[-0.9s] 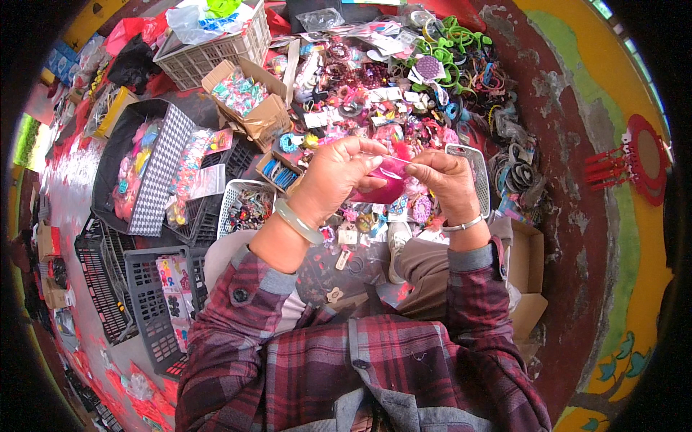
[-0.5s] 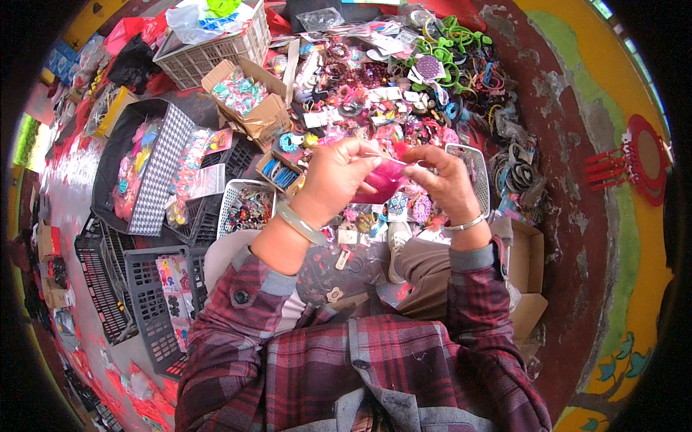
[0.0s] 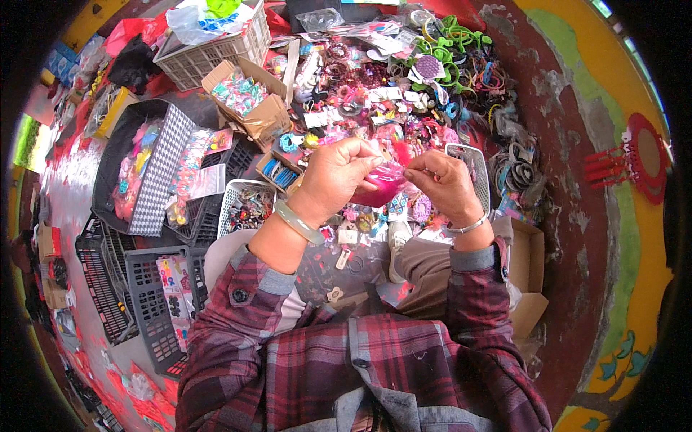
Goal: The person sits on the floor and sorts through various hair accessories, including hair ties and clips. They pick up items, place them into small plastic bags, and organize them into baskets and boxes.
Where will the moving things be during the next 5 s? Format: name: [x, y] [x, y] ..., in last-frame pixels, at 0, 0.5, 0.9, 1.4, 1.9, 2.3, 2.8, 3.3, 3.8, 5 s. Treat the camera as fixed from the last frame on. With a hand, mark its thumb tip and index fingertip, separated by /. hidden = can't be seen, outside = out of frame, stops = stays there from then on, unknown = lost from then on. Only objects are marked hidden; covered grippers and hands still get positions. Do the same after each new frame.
pink feather hair accessory in clear bag: [381, 184] [369, 173] [393, 224] [382, 234] [383, 244] [380, 235] [365, 200] [375, 179] [379, 185] [155, 163]
left hand: [377, 159]/[380, 160] [357, 141]/[361, 145] [404, 188]/[408, 182] [398, 195]/[396, 191] [402, 196]/[406, 189] [395, 191]/[394, 195] [357, 152]/[362, 160] [338, 134]/[346, 142] [375, 159]/[377, 163] [145, 163]/[151, 164]
right hand: [408, 174]/[412, 169] [447, 149]/[440, 157] [458, 136]/[428, 131] [454, 131]/[417, 127] [469, 135]/[437, 120] [481, 134]/[448, 119] [446, 142]/[429, 143] [404, 167]/[400, 167] [409, 167]/[403, 170] [397, 148]/[392, 159]

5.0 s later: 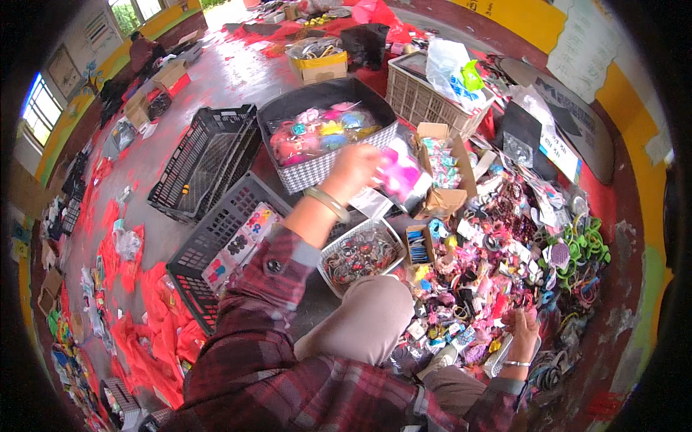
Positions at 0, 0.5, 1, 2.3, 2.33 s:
pink feather hair accessory in clear bag: [398, 173] [333, 123] [321, 113] [414, 150] [414, 150]
left hand: [384, 160]/[385, 164] [310, 118]/[316, 121] [293, 109]/[303, 111] [473, 340]/[459, 341] [465, 349]/[456, 348]
right hand: [521, 310]/[512, 314] [506, 306]/[498, 312] [491, 304]/[484, 309] [487, 312]/[478, 308] [487, 315]/[480, 314]

